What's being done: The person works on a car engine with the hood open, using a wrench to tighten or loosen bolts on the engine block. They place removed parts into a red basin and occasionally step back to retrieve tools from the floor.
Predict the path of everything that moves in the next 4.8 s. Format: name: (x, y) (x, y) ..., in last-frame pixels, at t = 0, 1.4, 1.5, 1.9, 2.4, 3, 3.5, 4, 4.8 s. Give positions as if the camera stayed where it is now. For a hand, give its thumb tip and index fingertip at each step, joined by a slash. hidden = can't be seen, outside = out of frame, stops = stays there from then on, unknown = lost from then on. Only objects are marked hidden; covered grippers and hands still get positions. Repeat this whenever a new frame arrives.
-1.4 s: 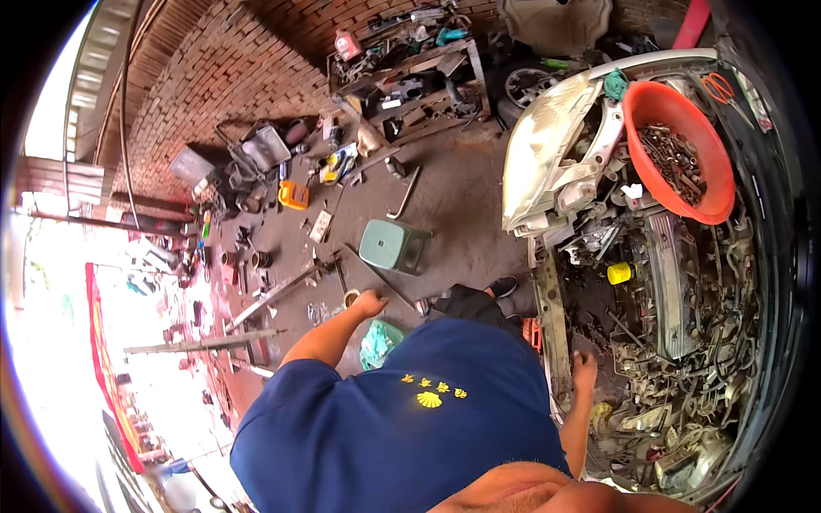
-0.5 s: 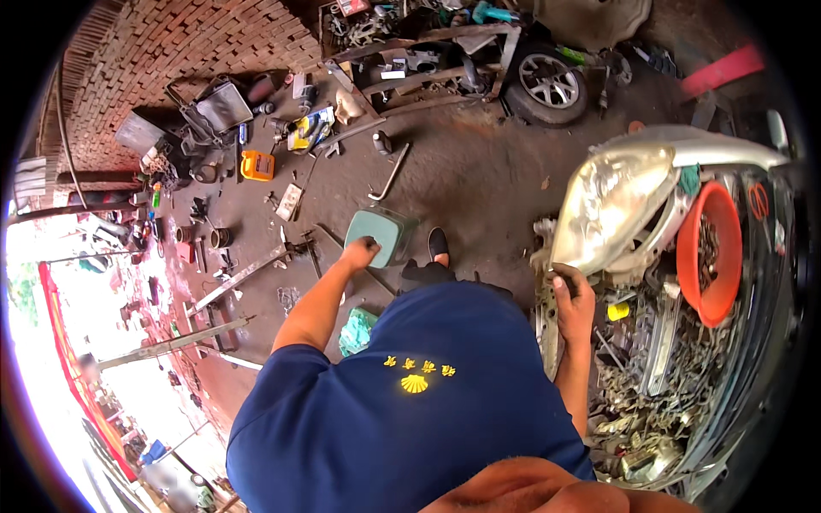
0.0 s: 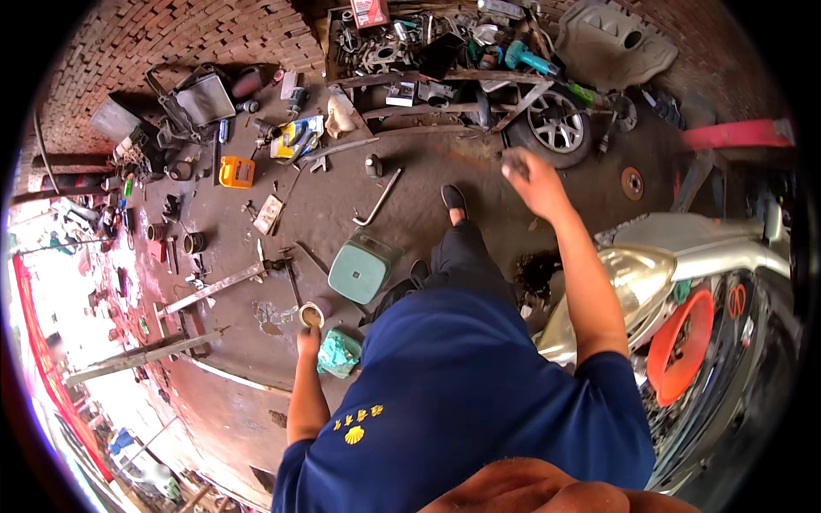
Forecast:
blue-handled long-nose pliers: hidden (484, 51) (420, 90) (328, 376) (429, 472) (536, 490) (574, 483) (590, 481) (648, 426)
left hand: (315, 325)/(316, 329) (464, 342)/(466, 343) (461, 344)/(463, 345) (484, 385)/(485, 380) (523, 391)/(523, 384) (528, 478)/(556, 473) (558, 479)/(584, 484) (570, 480)/(591, 480) (624, 405)/(642, 403)
right hand: (507, 169)/(510, 154) (469, 33)/(476, 46) (415, 76)/(423, 84) (329, 367)/(332, 373) (423, 472)/(436, 463) (529, 498)/(538, 487) (563, 489)/(567, 482) (582, 485)/(584, 474) (649, 422)/(641, 422)

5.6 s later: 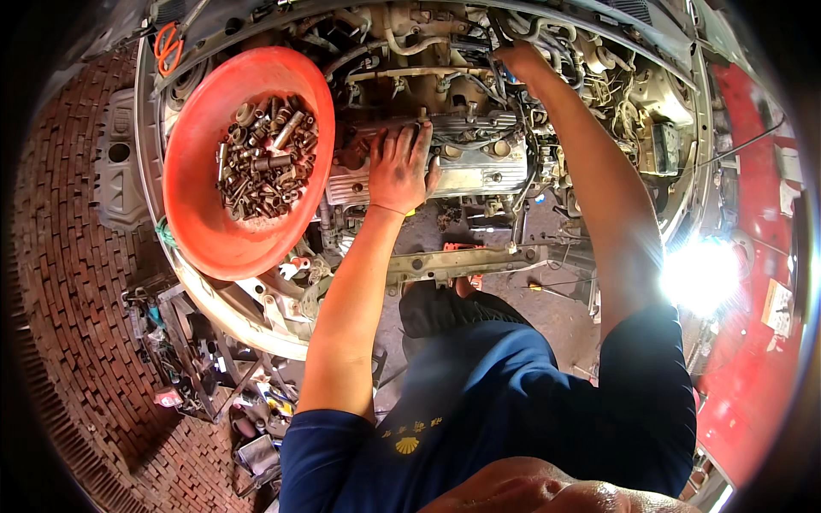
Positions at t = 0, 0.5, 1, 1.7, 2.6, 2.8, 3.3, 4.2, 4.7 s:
blue-handled long-nose pliers: (500, 41) (499, 35) (504, 29) (510, 32) (484, 42) (474, 39) (484, 43) (487, 31) (487, 33)
left hand: (434, 161)/(427, 122) (433, 161)/(426, 121) (435, 161)/(427, 120) (438, 159)/(431, 120) (494, 33)/(488, 5) (452, 17)/outside (461, 10)/outside (453, 14)/outside (466, 15)/outside
right hand: (489, 54)/(497, 55) (491, 49)/(500, 47) (493, 34)/(503, 53) (498, 39)/(507, 54) (498, 65)/(502, 67) (484, 55)/(487, 55) (491, 48)/(496, 58) (479, 49)/(490, 57) (486, 69)/(484, 66)

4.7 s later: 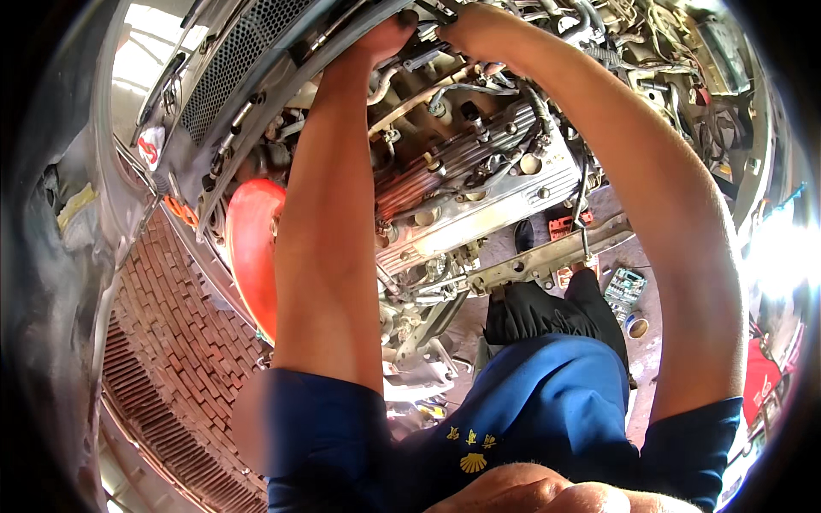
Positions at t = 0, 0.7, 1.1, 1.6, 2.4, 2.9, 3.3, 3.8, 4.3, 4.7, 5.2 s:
blue-handled long-nose pliers: (443, 15) (433, 27) (435, 29) (424, 25) (422, 20) (451, 32) (484, 48) (645, 254) (650, 320) (653, 319) (644, 312)
left hand: (405, 14)/outside (401, 14)/outside (402, 12)/outside (397, 15)/outside (390, 15)/outside (391, 16)/outside (416, 3)/outside (400, 17)/outside (445, 23)/outside (460, 9)/outside (479, 1)/outside
right hand: (471, 56)/(468, 52) (457, 49)/(455, 46) (453, 47)/(454, 44) (455, 56)/(455, 54) (444, 54)/(444, 51) (402, 19)/(397, 15) (473, 56)/(495, 77) (647, 278)/(635, 276) (645, 331)/(643, 333) (649, 330)/(642, 334) (641, 322)/(635, 325)

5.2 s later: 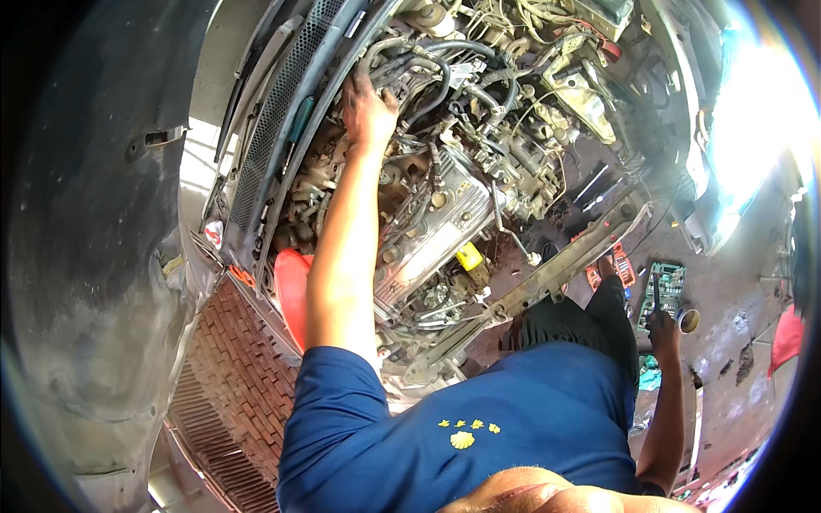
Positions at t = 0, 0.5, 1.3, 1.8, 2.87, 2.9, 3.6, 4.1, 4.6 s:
blue-handled long-nose pliers: (657, 303) (659, 300) (681, 321) (672, 316) (594, 140) (598, 137) hidden hidden hidden
left hand: (386, 89)/(361, 56) (402, 76)/(375, 48) (364, 112)/(349, 106) (406, 174)/(395, 161) (391, 227)/(385, 217) (392, 225)/(386, 217) (393, 226)/(388, 222) (399, 224)/(389, 220) (400, 225)/(392, 230)
right hand: (654, 314)/(651, 319) (654, 321)/(654, 317) (677, 328)/(673, 334) (669, 329)/(676, 331) (588, 152)/(605, 129) (589, 148)/(607, 121) (585, 116)/(586, 90) (435, 94)/(424, 89) (418, 95)/(423, 84)

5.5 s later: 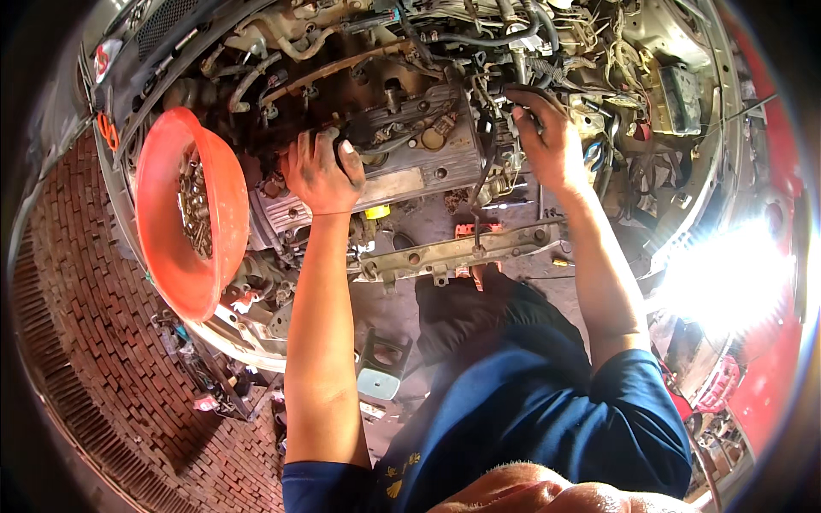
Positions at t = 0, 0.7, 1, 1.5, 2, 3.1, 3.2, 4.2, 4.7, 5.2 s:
right hand: (520, 108)/(512, 92) (445, 21)/(440, 11) (448, 21)/(455, 16) (498, 23)/(492, 17) (502, 26)/(500, 18) outside (505, 7)/outside (501, 25)/(488, 15) (505, 18)/(502, 17) (493, 15)/(494, 16)

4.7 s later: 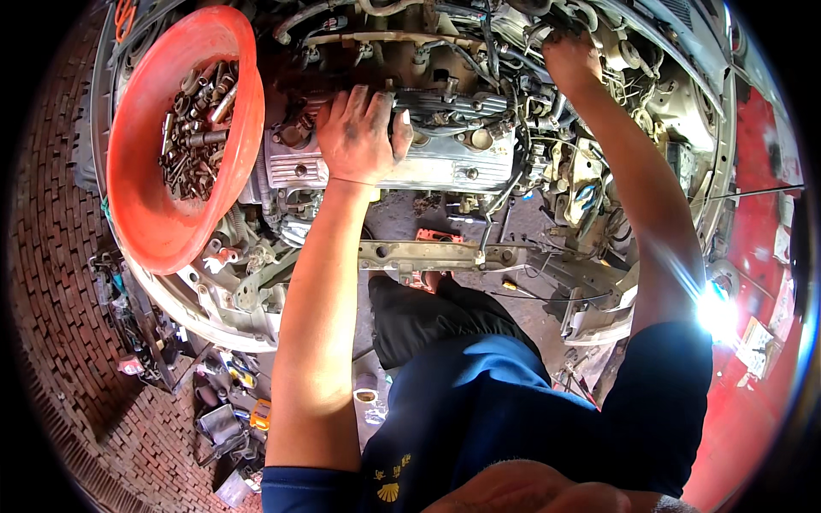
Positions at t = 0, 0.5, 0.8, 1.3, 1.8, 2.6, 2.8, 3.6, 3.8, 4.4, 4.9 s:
right hand: (558, 56)/(555, 54) (547, 49)/(546, 50) (533, 51)/(527, 45) (534, 56)/(526, 48) (520, 44)/(520, 40) (526, 55)/(528, 52) (524, 69)/(531, 57) (474, 236)/(479, 218) (556, 148)/(559, 134) (553, 88)/(539, 80) (525, 213)/(521, 208)

